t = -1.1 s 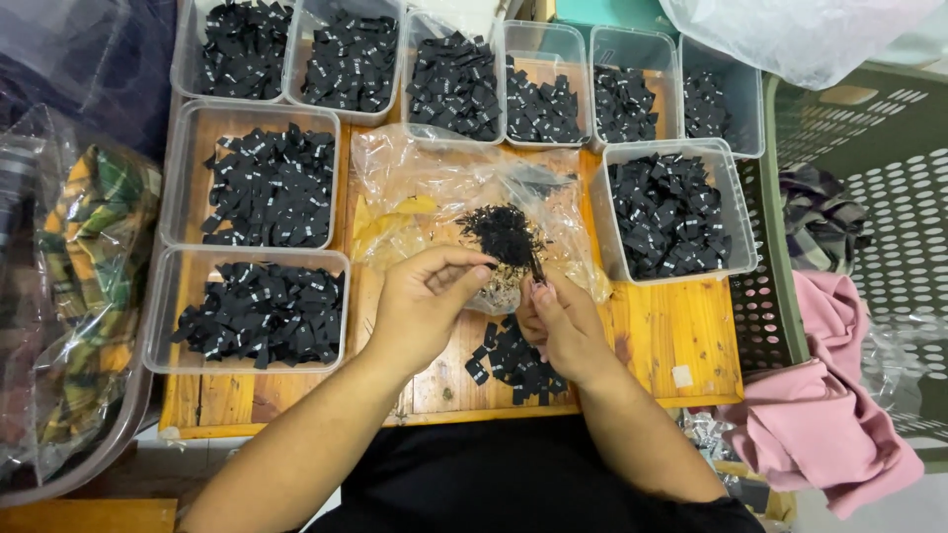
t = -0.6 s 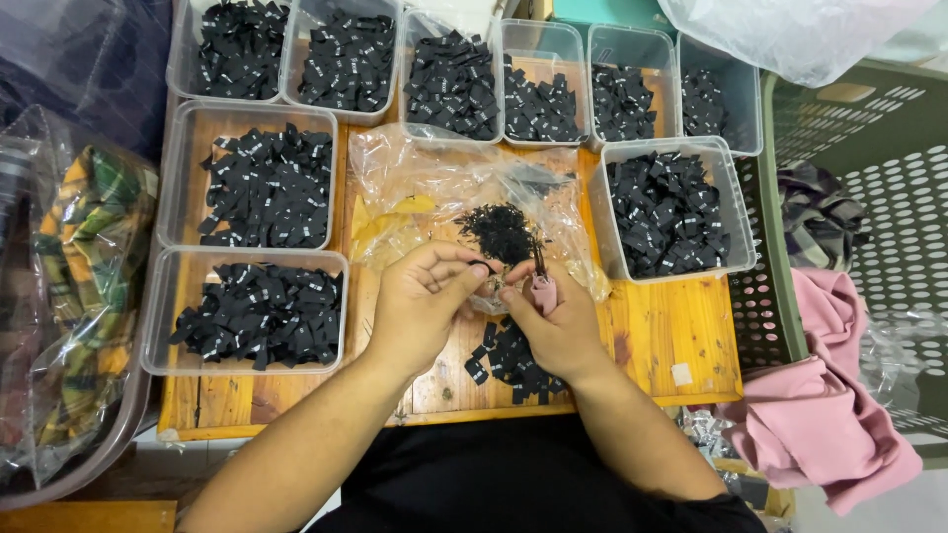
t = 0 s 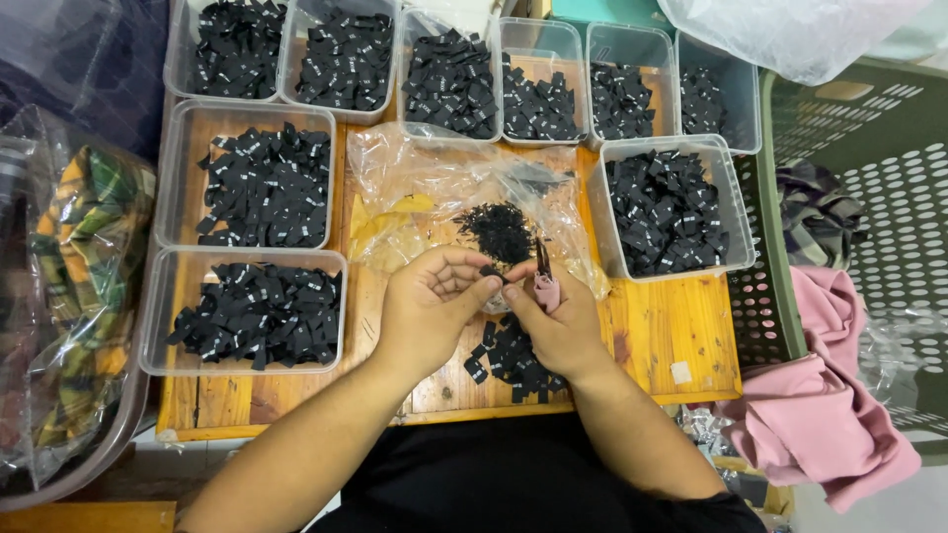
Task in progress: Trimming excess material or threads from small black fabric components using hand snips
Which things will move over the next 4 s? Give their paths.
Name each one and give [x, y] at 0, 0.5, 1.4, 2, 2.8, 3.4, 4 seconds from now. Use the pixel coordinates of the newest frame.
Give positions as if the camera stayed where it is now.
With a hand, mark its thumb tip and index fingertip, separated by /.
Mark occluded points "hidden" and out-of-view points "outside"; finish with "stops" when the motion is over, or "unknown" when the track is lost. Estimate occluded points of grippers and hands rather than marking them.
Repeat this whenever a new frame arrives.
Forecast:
pink-handled thread snips: [545, 278] [546, 277] [528, 282] [504, 292] stops
right hand: [507, 284]/[508, 272] [514, 286]/[511, 279] [522, 283]/[506, 286] [507, 295]/[496, 297] [509, 299]/[495, 307] [508, 297]/[499, 311] [506, 295]/[500, 314]

